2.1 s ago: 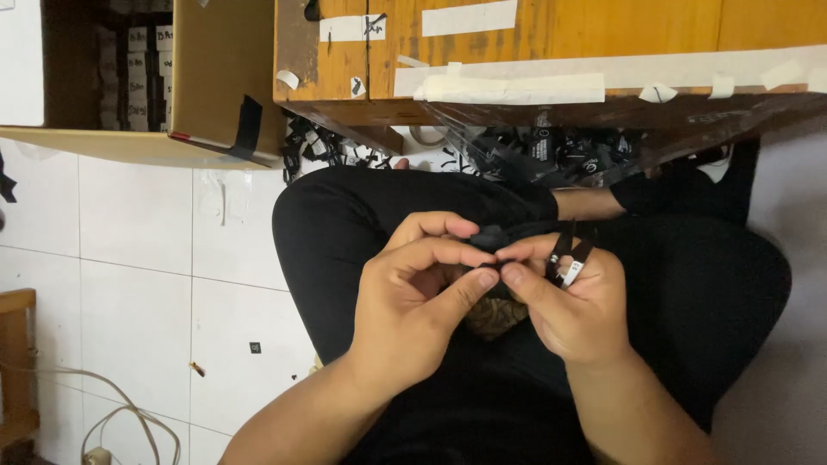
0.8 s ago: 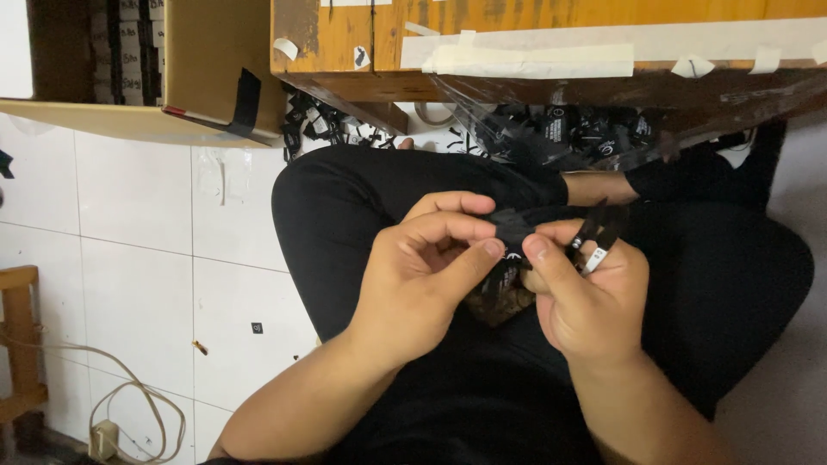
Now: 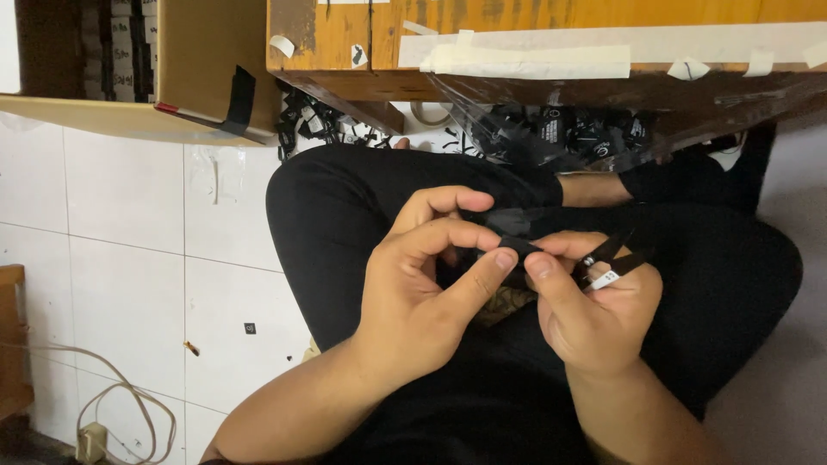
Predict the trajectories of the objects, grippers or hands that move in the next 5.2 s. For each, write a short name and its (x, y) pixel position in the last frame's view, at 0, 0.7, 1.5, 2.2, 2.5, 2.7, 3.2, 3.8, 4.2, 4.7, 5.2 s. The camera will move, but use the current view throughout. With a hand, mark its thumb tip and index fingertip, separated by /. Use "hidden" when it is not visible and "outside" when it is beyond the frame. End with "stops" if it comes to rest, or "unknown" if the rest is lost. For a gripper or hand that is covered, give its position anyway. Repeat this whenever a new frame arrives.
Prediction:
bundle of black fabric labels: (504, 243) (497, 248) (463, 286) (457, 276) (460, 272) (456, 276) (447, 283) (431, 277) (425, 284) (425, 310) (474, 314)
black thread snips: (603, 265) (597, 269) (545, 270) (559, 262) (570, 260) (566, 273) (565, 278) (507, 308) (504, 304) (563, 314) (577, 327)
left hand: (507, 255)/(504, 249) (506, 260)/(502, 252) (474, 274)/(474, 271) (472, 277)/(476, 264) (468, 278)/(474, 275) (477, 281)/(466, 284) (469, 285)/(470, 290) (462, 282)/(467, 275) (456, 288)/(461, 282) (461, 308)/(461, 303) (464, 319)/(477, 305)
right hand: (535, 255)/(541, 252) (528, 260)/(534, 251) (499, 278)/(486, 253) (497, 269)/(503, 275) (506, 259)/(509, 262) (502, 269)/(507, 264) (569, 285)/(518, 257) (514, 314)/(483, 309) (503, 323)/(483, 322) (509, 315)/(511, 286) (497, 311)/(507, 284)

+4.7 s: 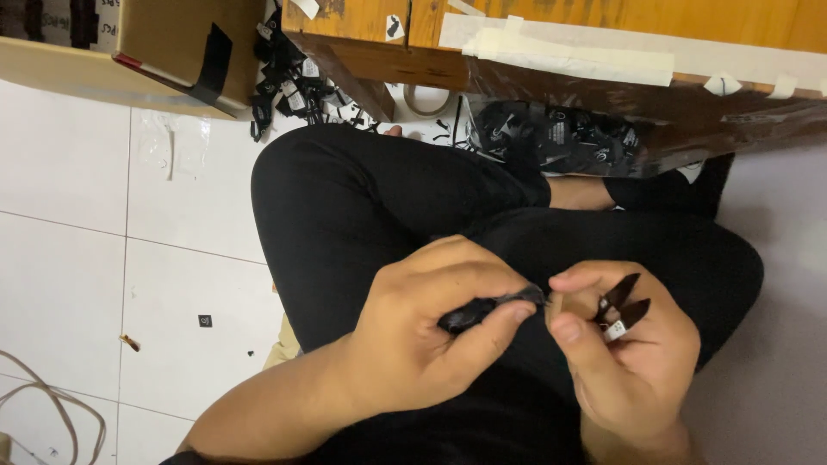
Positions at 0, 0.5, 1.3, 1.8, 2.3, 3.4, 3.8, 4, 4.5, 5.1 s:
bundle of black fabric labels: (486, 307) (521, 312) (489, 323) (488, 317) (487, 288) (496, 282) (491, 279) (489, 281) (481, 284) (481, 283)
black thread snips: (616, 314) (620, 326) (635, 320) (644, 310) (615, 302) (630, 312) (578, 320) (558, 322) (546, 317) (543, 310)
left hand: (528, 306)/(527, 301) (528, 318)/(540, 303) (537, 329)/(543, 316) (533, 318)/(542, 308) (522, 285)/(529, 284) (538, 289)/(541, 279) (525, 285)/(529, 271) (524, 288)/(532, 278) (518, 293)/(522, 278) (515, 290)/(523, 275)
right hand: (559, 314)/(557, 284) (533, 308)/(545, 282) (548, 325)/(562, 313) (571, 324)/(564, 287) (531, 317)/(550, 293) (551, 303)/(561, 292) (600, 326)/(530, 304) (575, 328)/(515, 318) (561, 326)/(515, 330) (554, 320)/(514, 331)

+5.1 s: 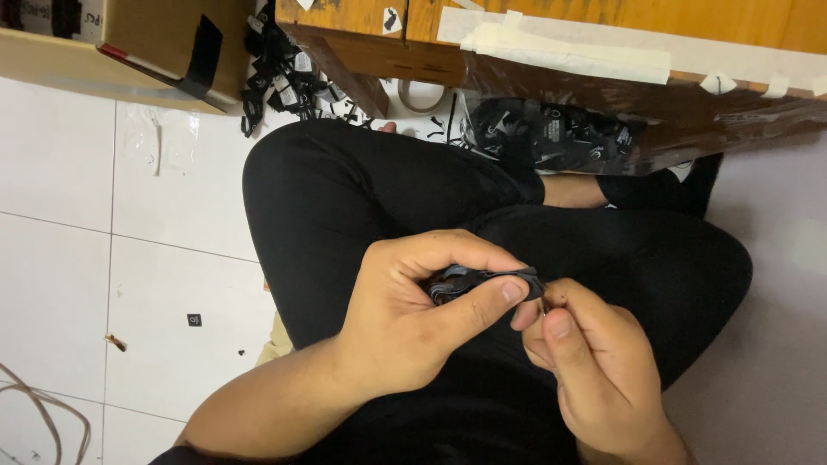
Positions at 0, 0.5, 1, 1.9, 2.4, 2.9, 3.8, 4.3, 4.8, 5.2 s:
black thread snips: (543, 307) (541, 305) (541, 301) (546, 302) (544, 296) (543, 293) (541, 290) (541, 291) (543, 290) (584, 302)
right hand: (555, 318)/(513, 329) (552, 315)/(518, 330) (551, 314)/(518, 326) (553, 314)/(514, 321) (550, 309)/(513, 315) (547, 307)/(514, 320) (546, 306)/(513, 317) (546, 306)/(517, 324) (553, 301)/(527, 337) (547, 315)/(542, 285)

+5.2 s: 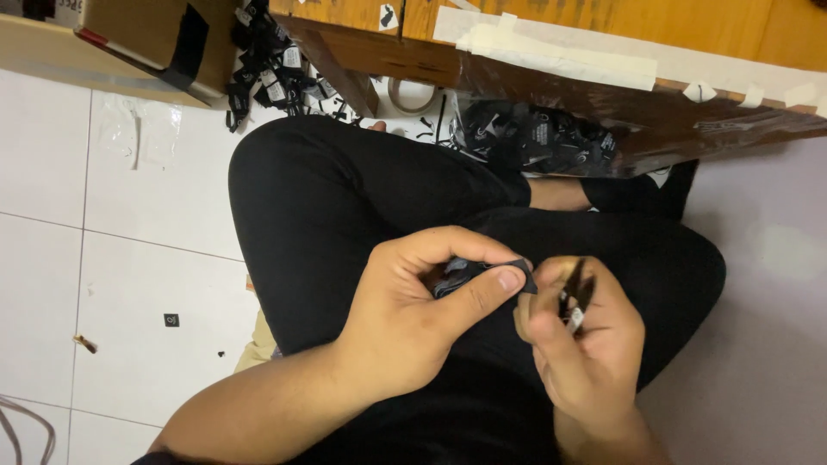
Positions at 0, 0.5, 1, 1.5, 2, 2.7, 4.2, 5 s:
bundle of black fabric labels: (481, 274) (489, 270) (510, 261) (508, 278) (500, 280) (509, 276) (484, 283) (486, 281)
black thread snips: (574, 300) (593, 303) (564, 346) (555, 363) (544, 369) (592, 322) (582, 299) (540, 301)
left hand: (520, 278)/(522, 264) (512, 281)/(530, 256) (501, 278)/(521, 236) (499, 291)/(512, 281) (512, 295)/(506, 281) (513, 296)/(504, 257) (510, 293)/(513, 284) (517, 283)/(513, 295)
right hand: (538, 313)/(533, 283) (531, 281)/(541, 281) (519, 284)/(524, 289) (510, 303)/(516, 303) (502, 301)/(513, 304) (524, 288)/(545, 273) (563, 302)/(542, 284) (552, 306)/(514, 320)

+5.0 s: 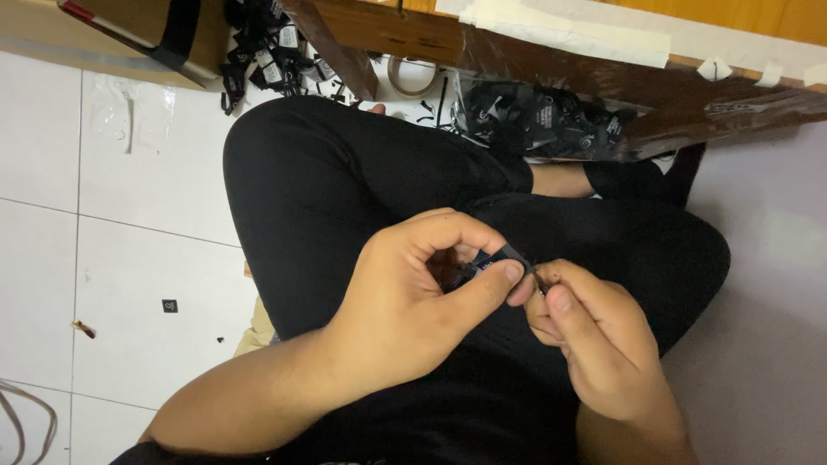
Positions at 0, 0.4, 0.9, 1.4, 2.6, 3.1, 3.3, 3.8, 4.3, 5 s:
bundle of black fabric labels: (488, 264) (488, 266) (487, 266) (485, 266) (510, 274) (509, 271) (503, 272) (510, 274) (501, 266) (484, 268)
black thread snips: (543, 285) (540, 282) (538, 281) (535, 280) (607, 289) (622, 293) (615, 289) (617, 281) (604, 270) (550, 301)
left hand: (521, 266)/(516, 278) (517, 272)/(517, 280) (517, 273)/(516, 280) (517, 270)/(516, 282) (529, 295)/(532, 274) (532, 293)/(514, 287) (518, 287)/(511, 274) (520, 296)/(522, 254) (531, 280)/(525, 278) (514, 267)/(509, 278)
right hand: (556, 290)/(515, 305) (553, 288)/(515, 301) (549, 286)/(514, 307) (546, 288)/(511, 306) (563, 285)/(558, 287) (554, 279)/(568, 274) (541, 274)/(557, 273) (558, 279)/(562, 276) (552, 269)/(545, 270) (567, 293)/(546, 345)

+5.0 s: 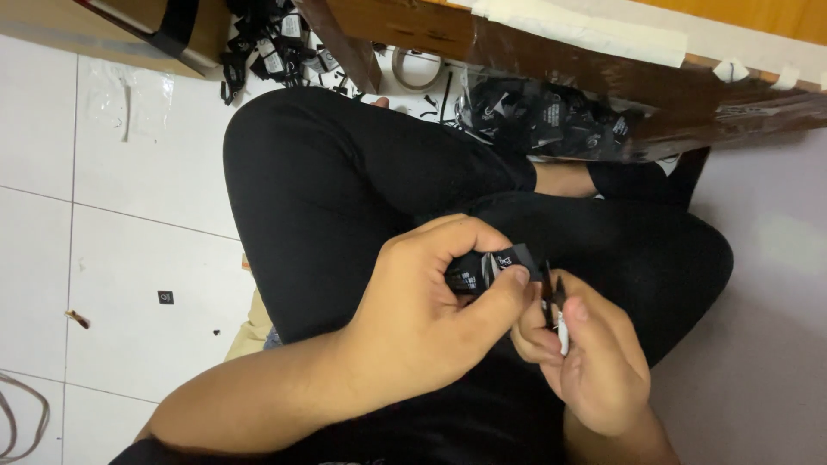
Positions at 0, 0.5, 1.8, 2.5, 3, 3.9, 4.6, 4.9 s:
bundle of black fabric labels: (491, 269) (490, 277) (495, 284) (486, 275) (485, 277) (484, 279) (488, 286) (489, 288)
black thread snips: (556, 304) (542, 306) (541, 301) (547, 297) (540, 294) stops
left hand: (522, 268)/(516, 280) (522, 275)/(511, 281) (533, 281)/(526, 288) (521, 267)/(522, 273) (524, 268)/(521, 275) (522, 270)/(519, 277) (524, 280)/(522, 283) (530, 284)/(526, 286)
right hand: (574, 296)/(551, 347) (549, 310)/(523, 335) (546, 307)/(531, 336) (556, 309)/(536, 348) (548, 306)/(540, 344) (540, 309)/(525, 345) (545, 312)/(528, 343) (544, 310)/(531, 340)

